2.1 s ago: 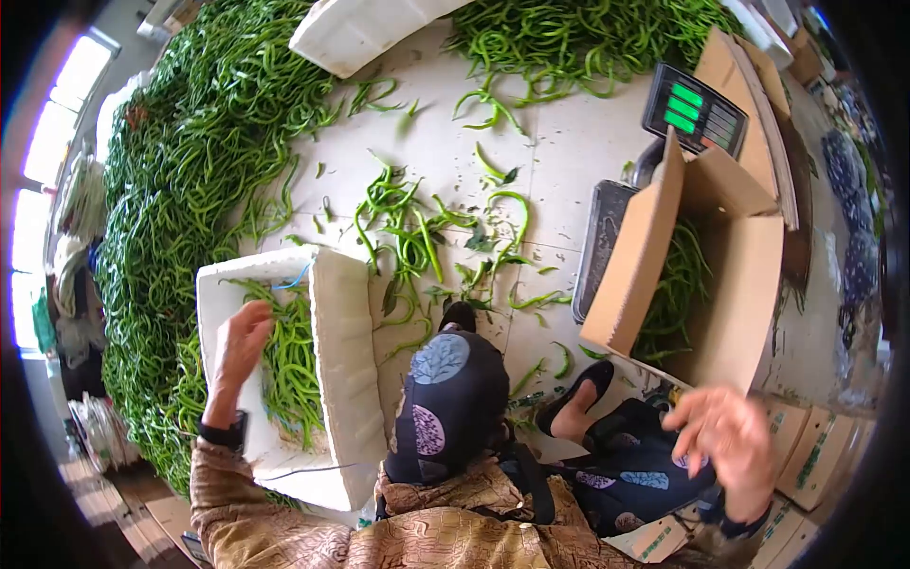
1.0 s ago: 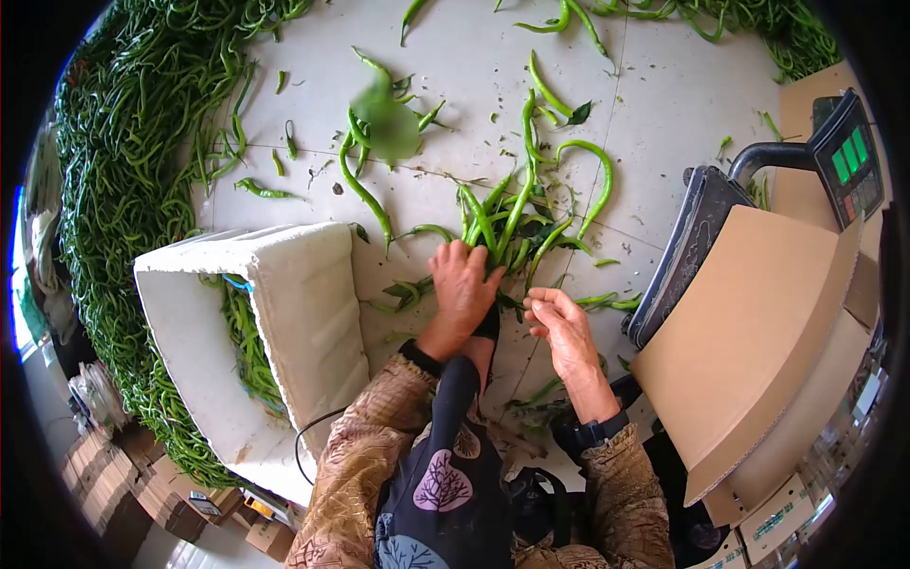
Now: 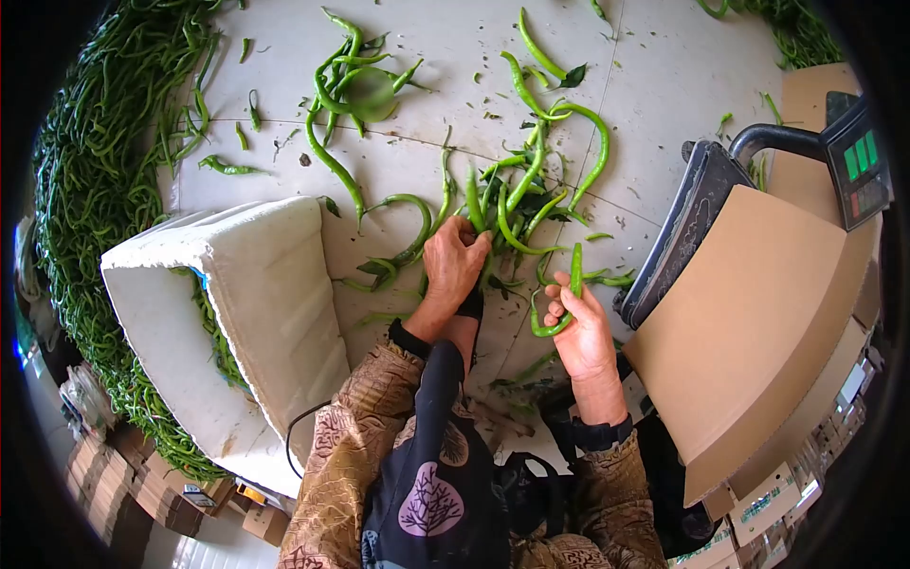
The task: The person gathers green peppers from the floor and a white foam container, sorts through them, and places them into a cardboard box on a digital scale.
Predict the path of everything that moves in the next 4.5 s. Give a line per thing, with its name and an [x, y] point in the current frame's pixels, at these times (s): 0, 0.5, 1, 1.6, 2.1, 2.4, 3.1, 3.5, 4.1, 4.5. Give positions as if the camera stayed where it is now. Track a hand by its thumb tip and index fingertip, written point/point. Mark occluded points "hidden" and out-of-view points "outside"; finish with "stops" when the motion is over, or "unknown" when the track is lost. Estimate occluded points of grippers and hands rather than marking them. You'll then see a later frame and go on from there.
bunch of green peppers: [569, 302] [582, 303] [557, 303] [544, 305] [565, 299] [550, 298] [576, 305] [568, 307] [609, 312] [611, 324]
left hand: [483, 232]/[468, 231] [500, 249]/[508, 237] [413, 251]/[407, 236] [431, 242]/[422, 227] [454, 253]/[454, 241] [515, 339]/[519, 326] [376, 273]/[376, 257] [401, 324]/[388, 300] [430, 248]/[422, 236] [434, 242]/[420, 232]
right hand: [570, 286]/[560, 276] [562, 296]/[570, 297] [544, 307]/[548, 290] [526, 305]/[532, 284] [548, 300]/[559, 278] [529, 314]/[547, 278] [556, 309]/[573, 282] [552, 311]/[568, 283] [594, 308]/[613, 290] [594, 332]/[613, 310]

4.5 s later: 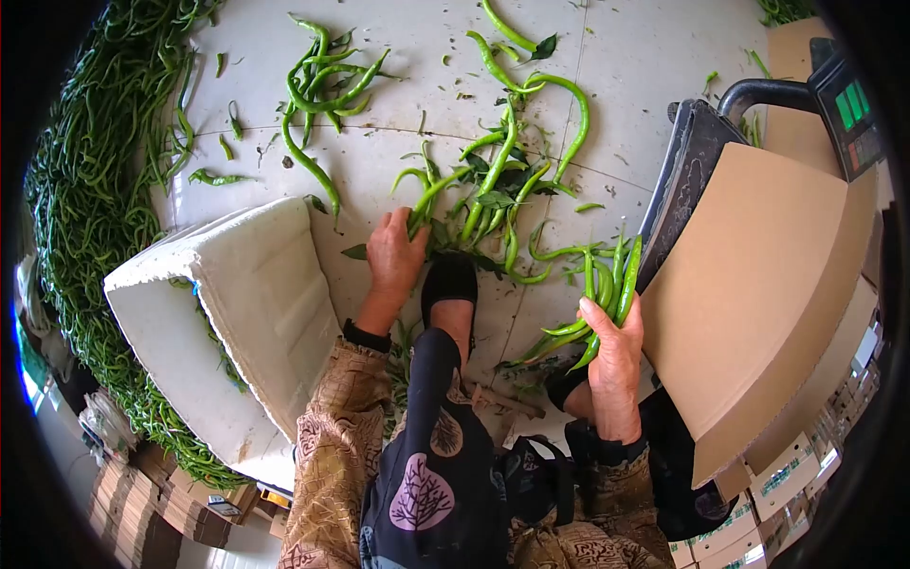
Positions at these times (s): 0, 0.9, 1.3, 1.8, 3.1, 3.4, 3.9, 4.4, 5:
bunch of green peppers: [604, 296] [619, 360] [618, 357] [612, 373] outside outside [685, 568] outside [713, 559]
bunch of green peppers: [424, 202] [536, 296] [548, 273] [543, 225] outside outside outside [790, 472] hidden
left hand: [419, 228]/[404, 220] [514, 269]/[524, 259] [530, 280]/[519, 266] [570, 276]/[571, 258] outside outside outside/[686, 566] [802, 481]/[834, 441] [661, 553]/[721, 563]
right hand: [586, 305]/[605, 281] [601, 375]/[616, 352] [601, 375]/[616, 349] [595, 388]/[607, 359] outside outside/[693, 565] outside/[706, 546] outside/[723, 548] outside/[731, 545]

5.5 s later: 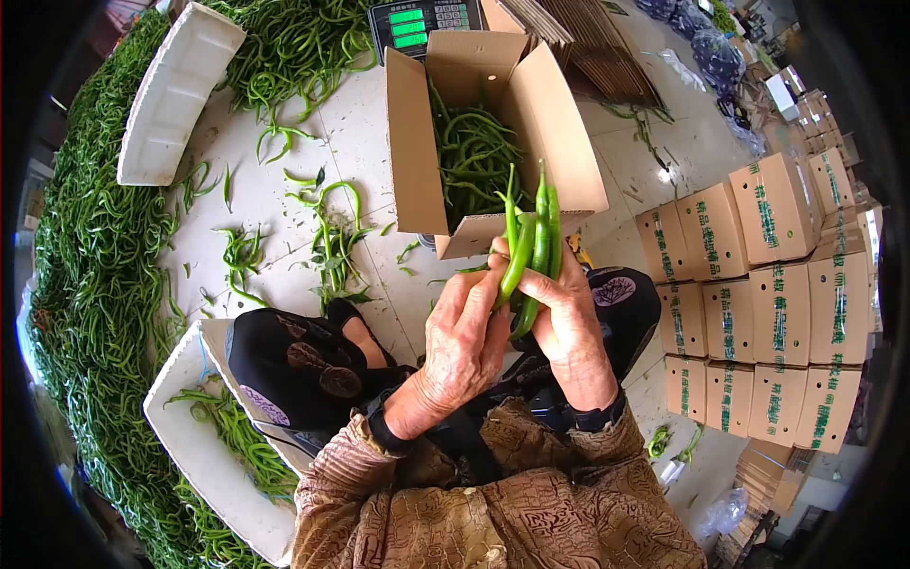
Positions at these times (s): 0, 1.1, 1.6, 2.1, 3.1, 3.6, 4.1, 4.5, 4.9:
bunch of green peppers: [535, 253] [564, 225] [534, 147] hidden hidden hidden hidden hidden hidden
curved green pepper: [518, 259] [368, 255] [383, 158] outside hidden hidden hidden hidden hidden
bunch of long green peppers: [242, 256] [242, 256] [242, 256] [240, 256] [237, 254] [281, 248] [322, 259] [363, 247] [357, 237]
left hand: [494, 303]/[505, 261] [380, 298]/[393, 286] [395, 214]/[399, 214] outside [239, 280]/[235, 284] [266, 262]/[259, 265] [305, 266]/[311, 265] [301, 269]/[299, 255] [297, 242]/[288, 222]
right hand: [521, 268]/[524, 225] [587, 233]/[556, 193] [533, 140]/[524, 128] [527, 144]/[517, 134] [354, 293]/[355, 295] [352, 271]/[355, 274] [321, 251]/[323, 252] [351, 238]/[352, 240] [345, 231]/[343, 234]

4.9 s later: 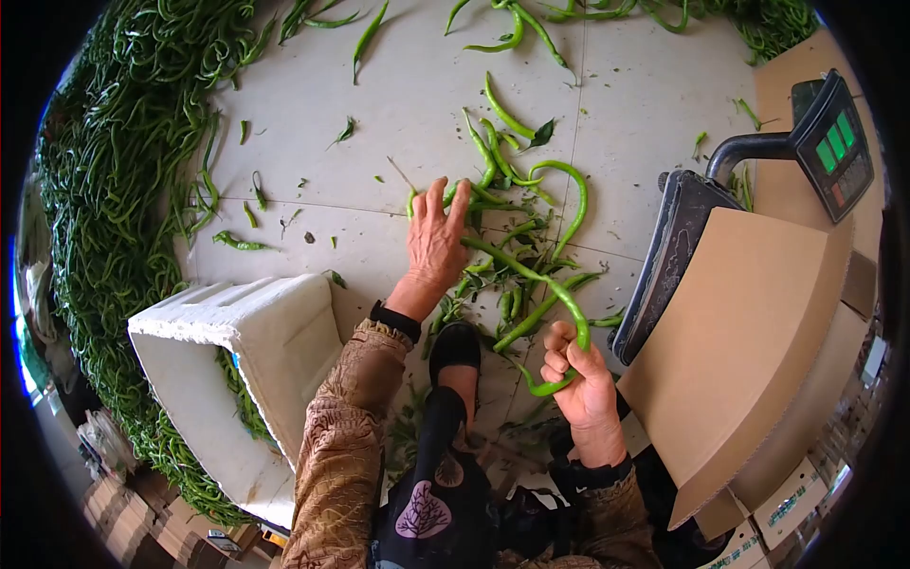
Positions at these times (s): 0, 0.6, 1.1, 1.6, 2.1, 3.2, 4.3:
bunch of long green peppers: [574, 339] [618, 335] [597, 334] [601, 357] [586, 384] [599, 373] [617, 466]
hook-shaped green pepper: [582, 188] [582, 188] [582, 188] [582, 188] [582, 188] [592, 343] [621, 335]
handful of small peppers and leaves: hidden [508, 273] [508, 273] [508, 273] [508, 273] [508, 273] [184, 393]
left hand: [459, 230]/[466, 197] [461, 209]/[447, 193] [476, 233]/[460, 211] [513, 202]/[550, 134] [490, 199]/[490, 187] [543, 296]/[519, 232] [206, 462]/[176, 435]
right hand: [579, 347]/[562, 324] [608, 332]/[607, 320] [585, 341]/[582, 319] [583, 364]/[589, 348] [572, 386]/[575, 380] [588, 382]/[592, 368] [615, 558]/[635, 526]

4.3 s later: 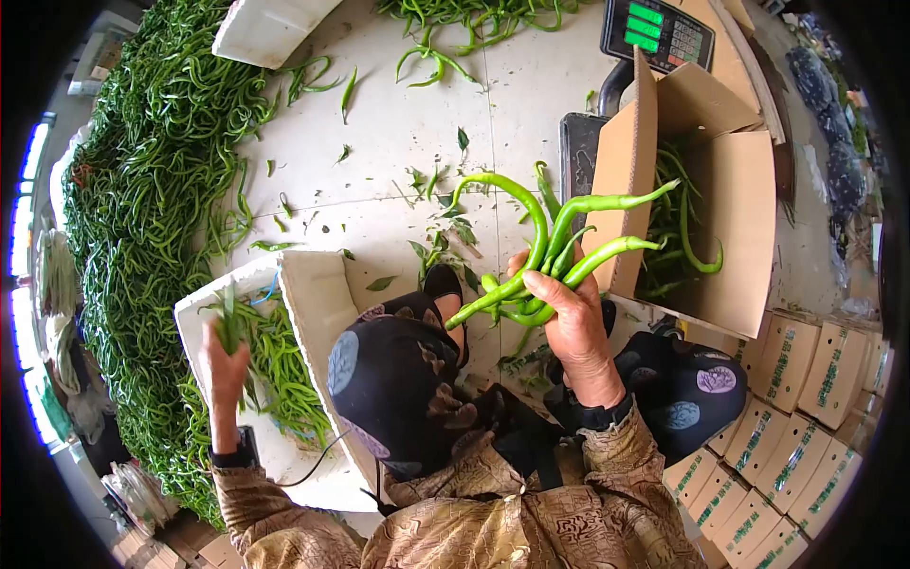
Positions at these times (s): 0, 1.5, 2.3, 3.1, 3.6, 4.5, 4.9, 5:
bunch of long green peppers: [547, 270] [709, 407] [700, 408] [690, 411] [678, 437] [672, 408] [674, 398] [664, 392]
hook-shaped green pepper: [532, 206] [690, 116] hidden hidden hidden hidden hidden hidden
long green pepper: hidden [727, 378] [729, 369] [197, 343] hidden hidden hidden hidden
long green pepper: hidden hidden hidden [661, 431] [645, 467] [562, 498] hidden hidden
left hand: [241, 345]/[223, 319] [747, 226]/[735, 190] [602, 394]/[613, 385] [285, 399]/[287, 381] [552, 434]/[601, 407] [434, 498]/[428, 486] [253, 434]/[238, 415] [366, 483]/[341, 453]
right hand: [535, 275]/[535, 242] [721, 415]/[708, 376] [731, 389]/[725, 347] [710, 395]/[699, 345] [712, 423]/[680, 353] [703, 391]/[664, 342] [700, 374]/[669, 333] [684, 369]/[657, 328]

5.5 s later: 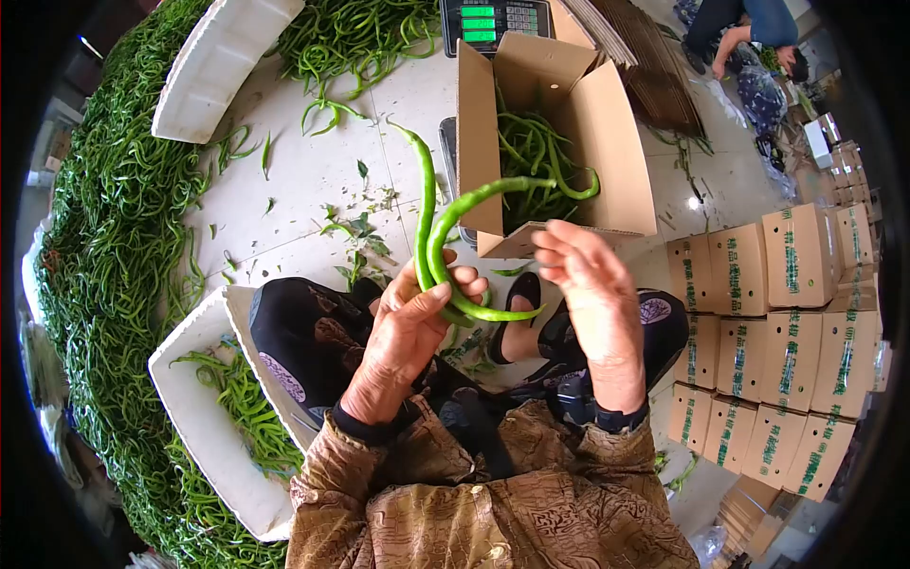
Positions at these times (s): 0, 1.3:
left hand: [447, 287]/[451, 252] [424, 214]/[438, 186]
right hand: [578, 247]/[556, 226] [532, 311]/[516, 304]

